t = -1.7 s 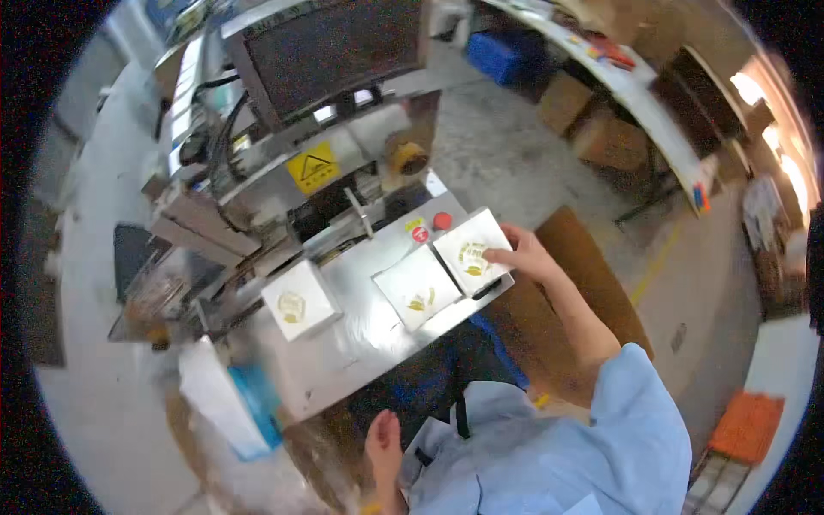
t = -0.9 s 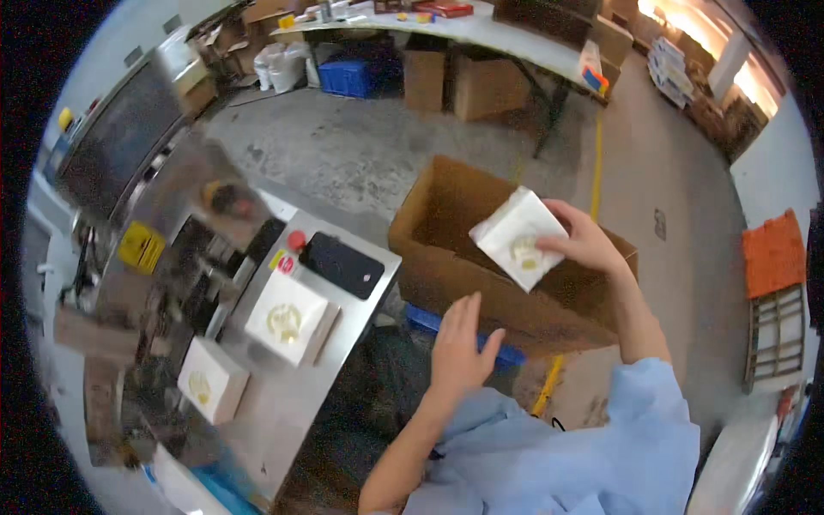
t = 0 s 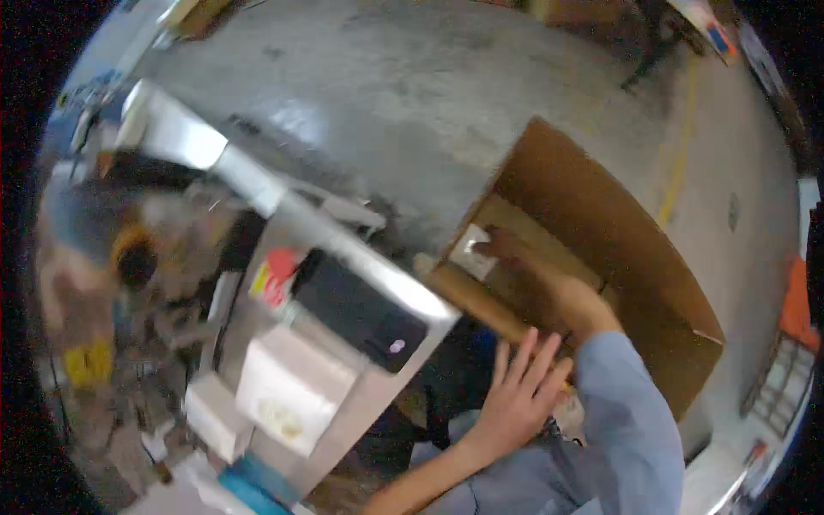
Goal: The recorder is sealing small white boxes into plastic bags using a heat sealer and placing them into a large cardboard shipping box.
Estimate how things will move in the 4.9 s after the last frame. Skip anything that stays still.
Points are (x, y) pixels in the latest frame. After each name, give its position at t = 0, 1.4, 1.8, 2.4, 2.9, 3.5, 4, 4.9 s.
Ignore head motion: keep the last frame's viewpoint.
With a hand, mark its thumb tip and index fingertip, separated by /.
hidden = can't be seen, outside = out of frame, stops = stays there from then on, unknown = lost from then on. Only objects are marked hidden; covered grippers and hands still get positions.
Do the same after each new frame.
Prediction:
wrapped white pack with gold logo: (472, 252) (498, 248) stops
wrapped white pack with gold logo: (294, 389) (524, 215) stops
wrapped white pack with gold logo: (219, 415) (219, 415) (219, 415) (227, 407) (322, 422) (314, 446) outside (513, 272)
left hand: (565, 394)/(567, 365) (560, 382)/(567, 345) (553, 404)/(567, 366) (242, 412)/(230, 399) (206, 376)/(212, 362) outside (380, 513)/(291, 469) (294, 415)/(267, 400)
right hand: (476, 250)/(487, 241) (526, 218)/(531, 203) (533, 218)/(528, 204) (262, 397)/(251, 337) (327, 410)/(304, 347) (321, 434)/(292, 365) outside/(344, 440) (522, 272)/(526, 255)

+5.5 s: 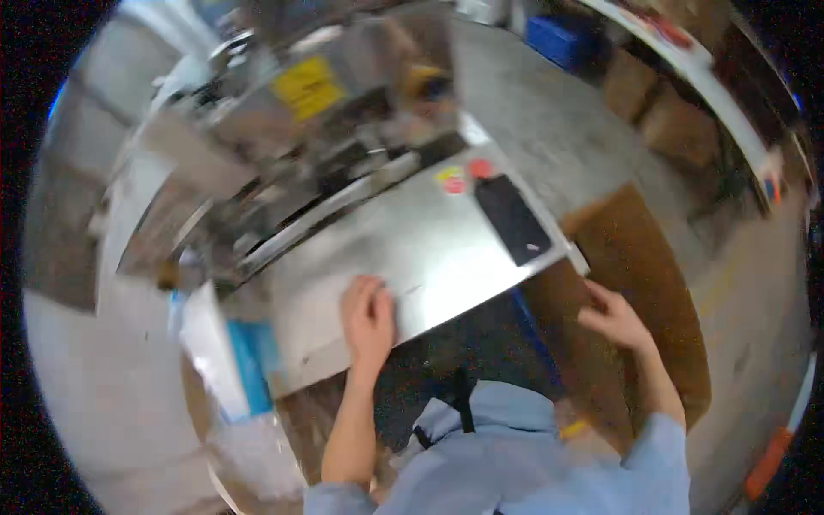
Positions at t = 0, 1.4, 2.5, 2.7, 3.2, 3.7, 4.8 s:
clear plastic bag: hidden (387, 390) (343, 299) (325, 268) (331, 252) (320, 260) (315, 241)
left hand: (387, 296)/(382, 284) (371, 385)/(370, 379) (311, 262)/(311, 269) (291, 222)/(292, 230) (305, 233)/(294, 222) (377, 314)/(344, 297) (351, 320)/(305, 313)
right hand: (590, 308)/(589, 284) (393, 368)/(396, 358) (354, 243)/(359, 243) (335, 208)/(342, 206) (321, 227)/(316, 201) (320, 224)/(313, 197) (307, 209)/(310, 183)

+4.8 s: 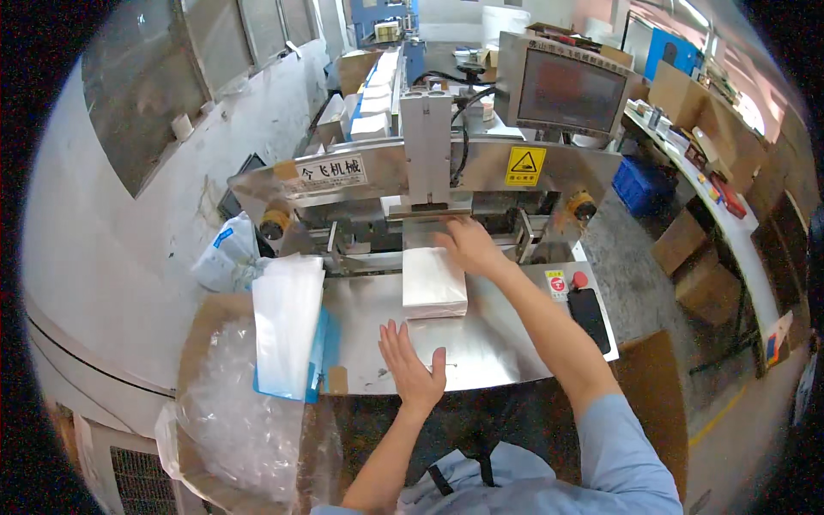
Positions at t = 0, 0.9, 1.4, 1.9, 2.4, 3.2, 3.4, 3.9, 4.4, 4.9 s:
wrapped white pack with gold logo: (434, 281) (429, 282) (475, 352) (646, 376) (597, 423) (579, 412) hidden hidden hidden hidden
clear plastic bag: hidden hidden hidden hidden hidden hidden hidden (280, 318) (469, 414) (471, 403)
left hand: (447, 350)/(407, 326) (417, 282)/(409, 277) (449, 343)/(460, 330) (426, 273)/(411, 266) (386, 260)/(379, 254) (165, 345)/(154, 325) (200, 344)/(189, 337) (255, 292)/(250, 291) (450, 398)/(443, 396) (462, 409)/(459, 404)
right hand: (445, 244)/(451, 226) (444, 284)/(463, 267) (501, 399)/(516, 362) (665, 387)/(667, 372) (606, 424)/(610, 426) (572, 435)/(573, 429) (602, 422)/(607, 418) (654, 365)/(658, 351) (477, 389)/(480, 384) (493, 408)/(493, 400)

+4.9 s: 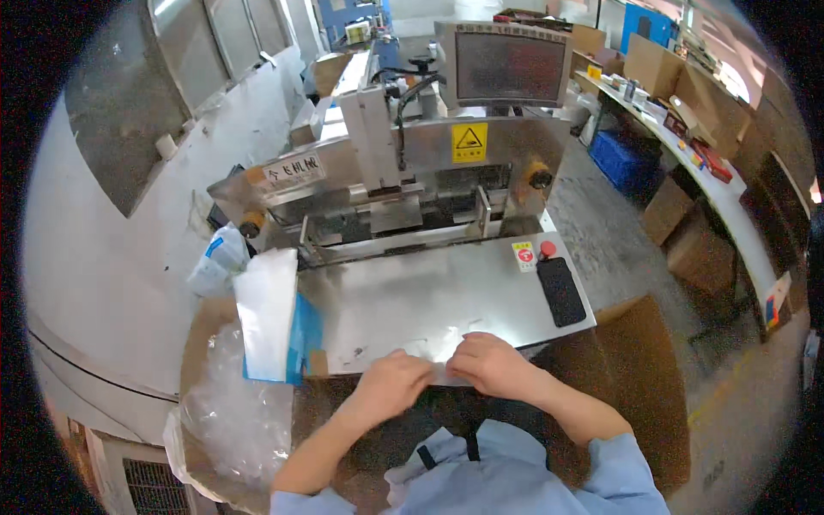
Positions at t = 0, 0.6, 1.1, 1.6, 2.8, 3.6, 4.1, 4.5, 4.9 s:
wrapped white pack with gold logo: hidden hidden hidden hidden hidden (404, 260) (399, 263) (421, 273) (463, 316)
clear plastic bag: (440, 372) (425, 326) (409, 264) (406, 263) (406, 266) (403, 254) hidden hidden hidden
left hand: (433, 379)/(430, 374) (399, 308)/(392, 310) (393, 226)/(392, 225) (445, 329)/(417, 305) (442, 329)/(414, 306) (419, 321)/(381, 302) (373, 270)/(358, 268) (389, 285)/(401, 287) (443, 317)/(432, 295)
right hand: (464, 378)/(462, 369) (461, 301)/(461, 297) (433, 214)/(437, 219) (412, 242)/(411, 220) (409, 231)/(412, 212) (446, 271)/(449, 245) (424, 273)/(444, 259) (439, 303)/(438, 257) (482, 339)/(492, 301)

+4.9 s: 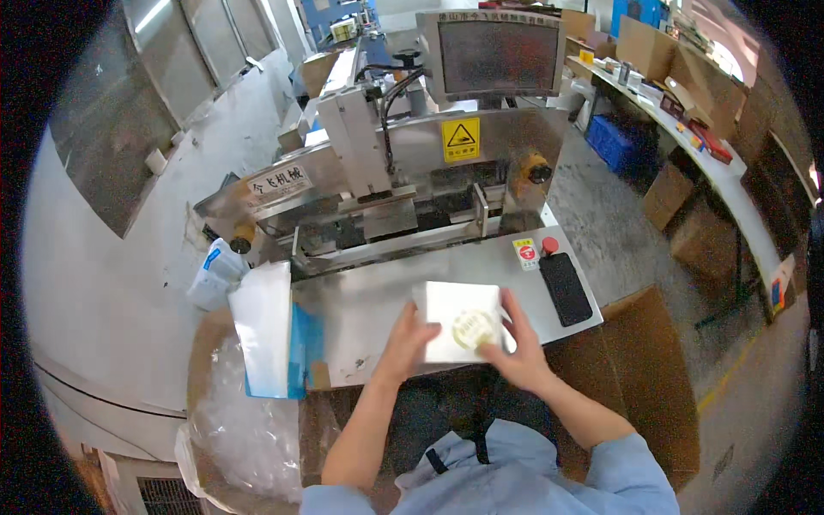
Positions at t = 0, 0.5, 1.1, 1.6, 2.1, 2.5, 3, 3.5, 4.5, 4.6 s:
wrapped white pack with gold logo: (462, 322) (653, 356) (597, 425) (558, 427) hidden hidden hidden hidden hidden hidden
clear plastic bag: hidden hidden hidden hidden hidden (262, 331) (392, 348) (433, 380) (428, 352) (420, 345)
left hand: (441, 324)/(429, 300) (412, 259)/(406, 259) (429, 322)/(420, 296) (444, 326)/(436, 307) (181, 376)/(186, 371) (244, 318)/(239, 317) (365, 373)/(369, 359) (430, 392)/(423, 366) (398, 350)/(395, 349) (390, 327)/(389, 326)
right hand: (482, 347)/(492, 306) (660, 362)/(666, 345) (594, 417)/(587, 424) (559, 440)/(563, 440) (618, 377)/(620, 371) (637, 321)/(637, 308) (433, 338)/(431, 306) (447, 390)/(456, 377) (465, 341)/(471, 332) (454, 317)/(460, 311)

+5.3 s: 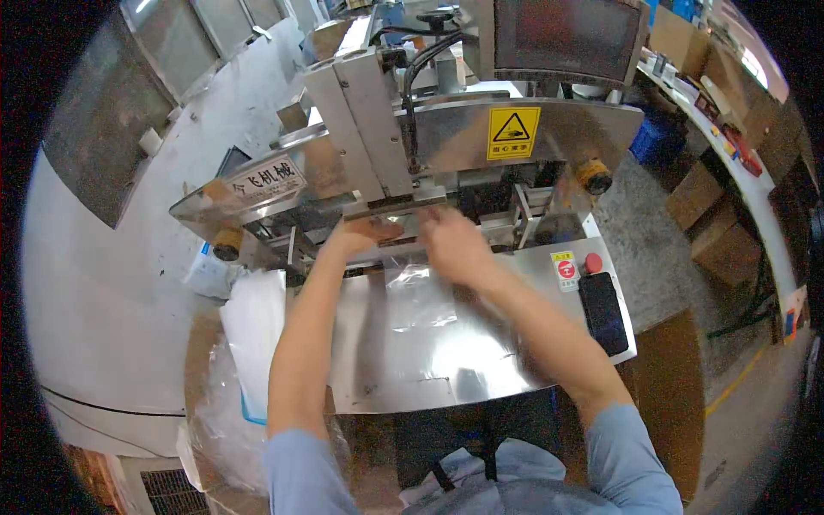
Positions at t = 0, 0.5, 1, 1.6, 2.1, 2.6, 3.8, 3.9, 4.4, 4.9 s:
wrapped white pack with gold logo: hidden hidden hidden (423, 280) (423, 280) (424, 282) (643, 414) (623, 434) (599, 425) hidden
clear plastic bag: (417, 283) (430, 279) (431, 279) (429, 265) hidden hidden hidden hidden hidden hidden
left hand: (411, 235)/(403, 223) (468, 355)/(439, 329) (464, 359)/(438, 333) (441, 355)/(398, 334) (404, 313)/(377, 298) (411, 291)/(406, 281) (370, 263)/(369, 254) (364, 282)/(363, 273) (292, 335)/(286, 325) (256, 319)/(257, 329)
right hand: (439, 241)/(437, 221) (435, 253)/(437, 221) (432, 238)/(438, 209) (437, 240)/(444, 214) (484, 309)/(500, 276) (445, 300)/(462, 259) (653, 428)/(655, 428) (629, 440)/(630, 443) (593, 441)/(591, 447) (633, 428)/(633, 427)

